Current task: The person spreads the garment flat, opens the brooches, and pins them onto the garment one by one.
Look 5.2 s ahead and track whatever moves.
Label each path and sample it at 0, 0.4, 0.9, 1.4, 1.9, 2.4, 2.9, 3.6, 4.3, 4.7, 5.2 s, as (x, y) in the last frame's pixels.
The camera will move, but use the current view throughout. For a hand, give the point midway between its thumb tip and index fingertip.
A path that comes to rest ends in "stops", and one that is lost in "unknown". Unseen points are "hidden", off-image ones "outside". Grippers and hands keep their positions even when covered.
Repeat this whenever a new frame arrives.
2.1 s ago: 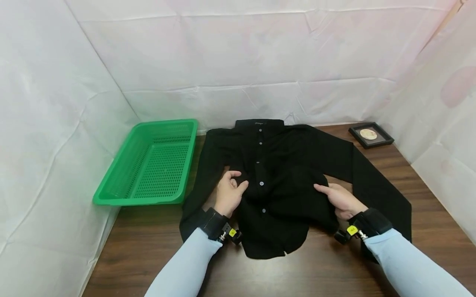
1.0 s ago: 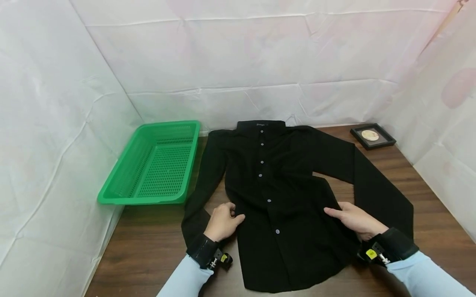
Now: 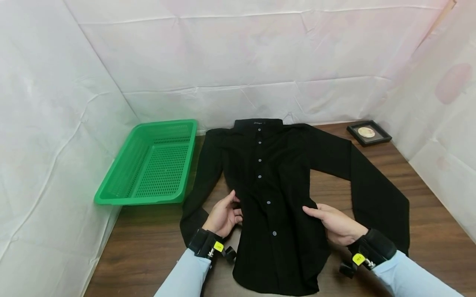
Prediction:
left hand: (236, 197) (249, 202) (234, 196) (214, 188) (202, 209) (209, 220) (203, 227) (175, 236) (167, 207) (152, 189) (157, 218)
right hand: (300, 214) (300, 214) (315, 205) (322, 205) (331, 224) (331, 232) (335, 243) (327, 213) (303, 209) stops

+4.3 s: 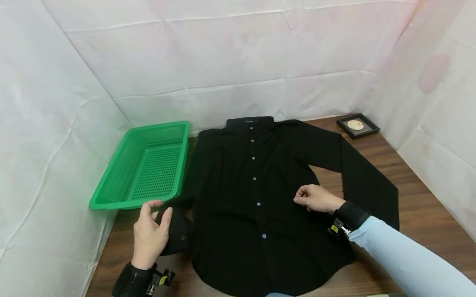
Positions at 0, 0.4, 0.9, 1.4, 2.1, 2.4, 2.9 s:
left hand: (163, 208) (146, 190) (153, 218) (175, 235) (224, 161) (228, 147) (229, 155)
right hand: (296, 203) (296, 203) (297, 202) (297, 202) (289, 158) (287, 145) (282, 146)

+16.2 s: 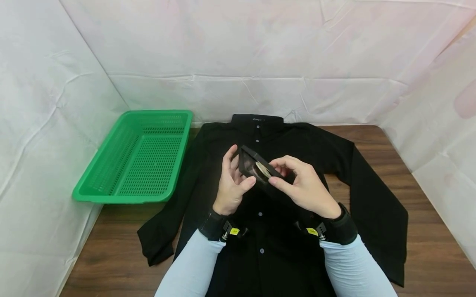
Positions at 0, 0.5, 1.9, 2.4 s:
black display box with clear windows: (258, 168) (258, 175) (277, 170) (274, 164)
round cream brooch: (263, 170) (270, 178) (284, 185) (281, 177)
left hand: (243, 160) (248, 165) (260, 175) (256, 171)
right hand: (269, 175) (266, 172) (309, 145) (307, 143)

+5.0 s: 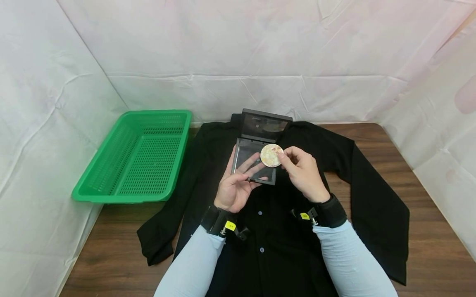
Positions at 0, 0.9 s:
round cream brooch: (271, 155) (287, 158)
right hand: (279, 157) (292, 149)

